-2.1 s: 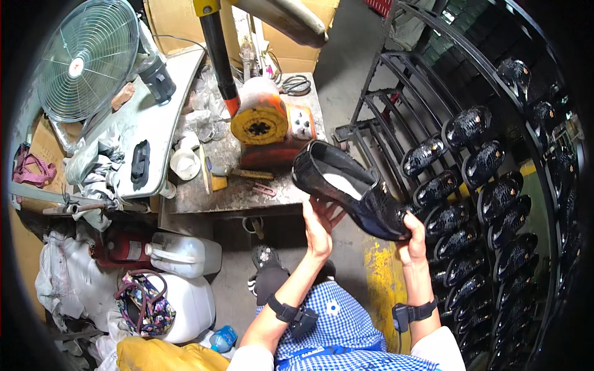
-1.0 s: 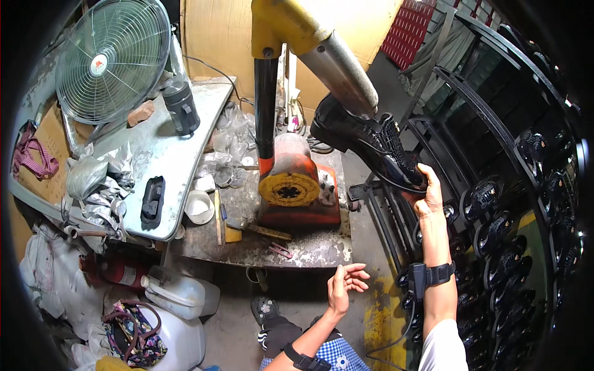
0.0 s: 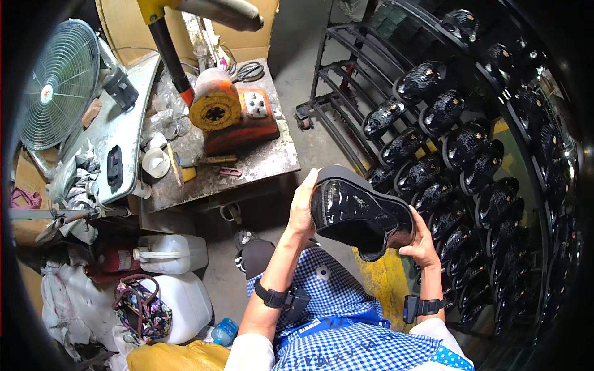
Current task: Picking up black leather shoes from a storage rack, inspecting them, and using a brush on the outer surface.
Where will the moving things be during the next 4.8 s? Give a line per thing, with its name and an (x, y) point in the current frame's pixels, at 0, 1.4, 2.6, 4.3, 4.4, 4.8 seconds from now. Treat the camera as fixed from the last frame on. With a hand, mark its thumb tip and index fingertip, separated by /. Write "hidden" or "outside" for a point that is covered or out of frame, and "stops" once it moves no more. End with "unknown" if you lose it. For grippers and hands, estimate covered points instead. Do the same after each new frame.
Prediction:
glossy black leather shoe: (360, 213) (557, 225) stops
glossy black leather shoe: hidden (555, 267) (370, 150) (288, 89) (292, 95) (338, 186)
left hand: (312, 171)/(336, 171) (348, 235)/(347, 234) (309, 193)/(317, 190) (296, 176)/(305, 172) (295, 176)/(304, 172) (265, 169)/(281, 155)
right hand: (400, 252)/(408, 207) (555, 288)/(546, 285) (414, 199)/(402, 178) (336, 95)/(320, 93) (342, 104)/(325, 100) (387, 213)/(384, 169)

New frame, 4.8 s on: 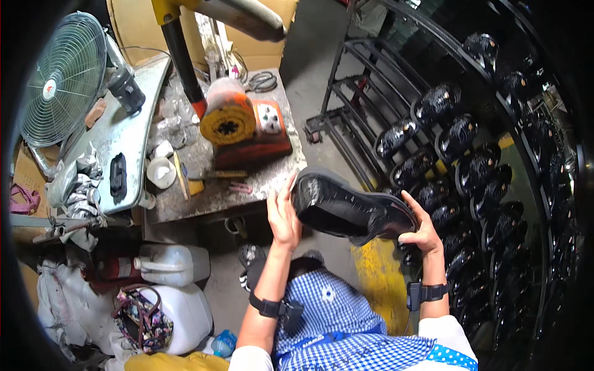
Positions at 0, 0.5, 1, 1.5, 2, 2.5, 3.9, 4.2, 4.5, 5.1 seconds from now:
glossy black leather shoe: (353, 210) (413, 249) (552, 301) (554, 276) (554, 276) (554, 276) hidden hidden hidden hidden
glossy black leather shoe: hidden hidden hidden hidden (551, 304) hidden (323, 109) (313, 88) (308, 77) (302, 69)
left hand: (281, 190)/(296, 176) (354, 214)/(360, 200) (358, 251)/(358, 249) (350, 250)/(352, 248) (351, 250)/(352, 248) (352, 251)/(353, 250) (306, 186)/(312, 178) (304, 184)/(310, 177) stops
right hand: (401, 239)/(399, 194) (453, 294)/(462, 259) (539, 329)/(540, 322) unknown

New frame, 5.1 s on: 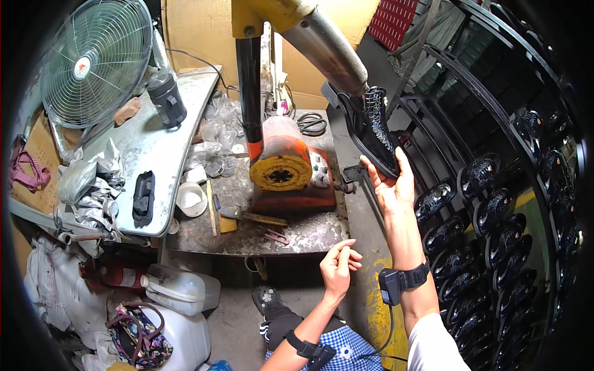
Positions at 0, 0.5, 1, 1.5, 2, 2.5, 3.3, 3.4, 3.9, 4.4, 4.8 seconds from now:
glossy black leather shoe: (366, 126) (375, 215) (392, 271) (404, 286) (402, 286) (395, 284) (387, 286) (388, 291) (270, 336) (248, 334) (250, 329)
wooden-handled brush: (254, 218) (254, 218) (254, 218) (254, 218) (254, 218) (254, 218) (254, 218) (254, 218) (254, 218) (247, 216) (204, 193)
left hand: (345, 247)/(353, 240) (350, 242)/(353, 231) (403, 298)/(392, 269) (412, 321)/(401, 284) (410, 319)/(397, 284) (403, 318)/(388, 280) (393, 326)/(369, 286) (383, 324)/(363, 302) (259, 341)/(269, 326) (227, 332)/(251, 319) (233, 333)/(255, 320)
right hand: (400, 148)/(379, 149) (416, 256)/(395, 255) (419, 312)/(400, 307) (425, 328)/(405, 324) (424, 330)/(402, 328) (419, 329)/(401, 325) (429, 319)/(411, 309) (437, 322)/(423, 301) (319, 251)/(308, 243) (267, 221)/(272, 214) (215, 194)/(220, 189)

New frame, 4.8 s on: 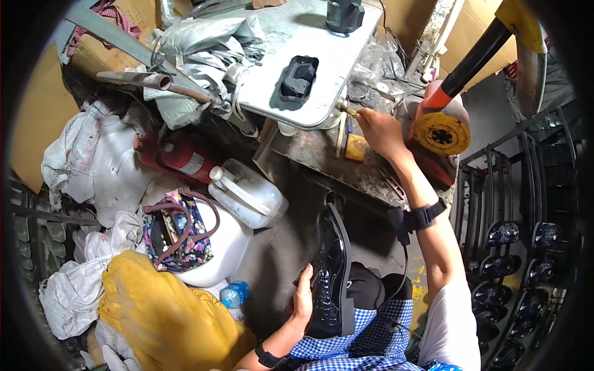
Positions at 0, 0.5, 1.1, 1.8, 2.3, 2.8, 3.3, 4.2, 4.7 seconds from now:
glossy black leather shoe: (330, 269) (329, 268) (411, 264) (426, 289) (431, 293) (435, 294) (446, 276) (308, 222) (324, 226)
wooden-handled brush: (349, 110) (356, 113) (454, 253) (446, 295) (451, 287) (470, 295) (449, 283) (381, 172) (377, 161)
left hand: (309, 267)/(336, 261) (304, 260)/(336, 255) (403, 245)/(415, 244) (430, 273)/(430, 273) (434, 279)/(434, 282) (434, 276)/(440, 274) (433, 249)/(450, 254) (317, 251)/(314, 236) (341, 260)/(329, 245)
right hand: (360, 117)/(365, 116) (372, 118)/(368, 119) (465, 281)/(466, 267) (442, 320)/(451, 312) (443, 319)/(452, 310) (462, 317)/(470, 310) (461, 310)/(466, 302) (386, 181)/(389, 170) (396, 185)/(400, 168)

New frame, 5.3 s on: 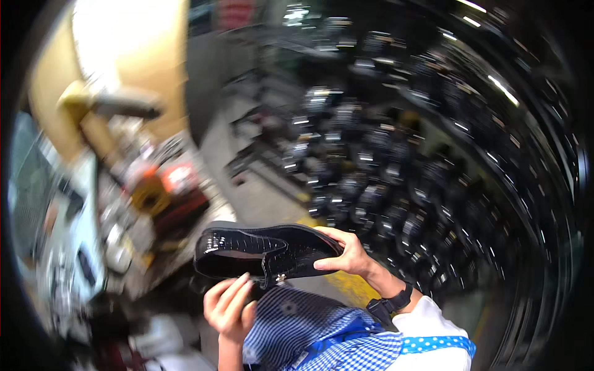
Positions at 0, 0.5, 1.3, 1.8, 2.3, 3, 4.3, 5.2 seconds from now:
glossy black leather shoe: (269, 253) (543, 236) (535, 205) stops
glossy black leather shoe: hidden hidden (544, 226) (549, 255) (395, 189) (273, 162) (190, 132) (195, 128)
left hand: (254, 295)/(249, 288) (333, 251)/(334, 256) (310, 263)/(310, 268) (307, 266)/(309, 270) (314, 268)/(314, 272) (330, 263)/(329, 265) (337, 258)/(338, 262) (334, 259)/(335, 263)
right hand: (319, 269)/(312, 232) (530, 261)/(533, 262) (549, 239)/(539, 249) (523, 289)/(523, 273) (446, 229)/(436, 208) (324, 175)/(313, 171) (229, 123)/(223, 125) (227, 123)/(223, 130)

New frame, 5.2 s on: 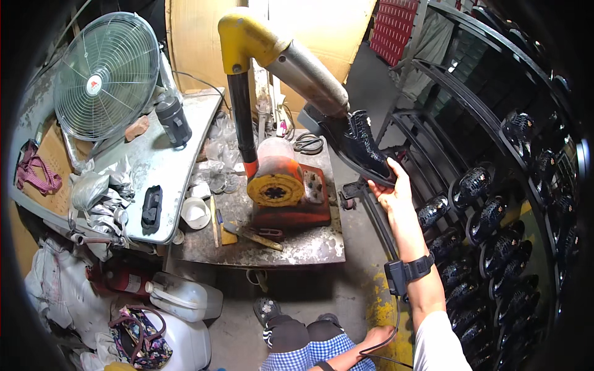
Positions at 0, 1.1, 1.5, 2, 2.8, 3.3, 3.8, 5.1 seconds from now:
glossy black leather shoe: (351, 142) (455, 329) hidden hidden hidden hidden hidden hidden
glossy black leather shoe: hidden hidden hidden hidden hidden hidden (468, 303) (344, 143)
left hand: (395, 329)/(392, 333) (400, 307)/(400, 296) (372, 327)/(369, 327) (360, 319)/(359, 317) (363, 320)/(361, 319) (366, 323)/(365, 323) (373, 332)/(373, 330) (393, 330)/(391, 332)
right hand: (391, 159)/(383, 164) (479, 370)/(486, 346) unknown

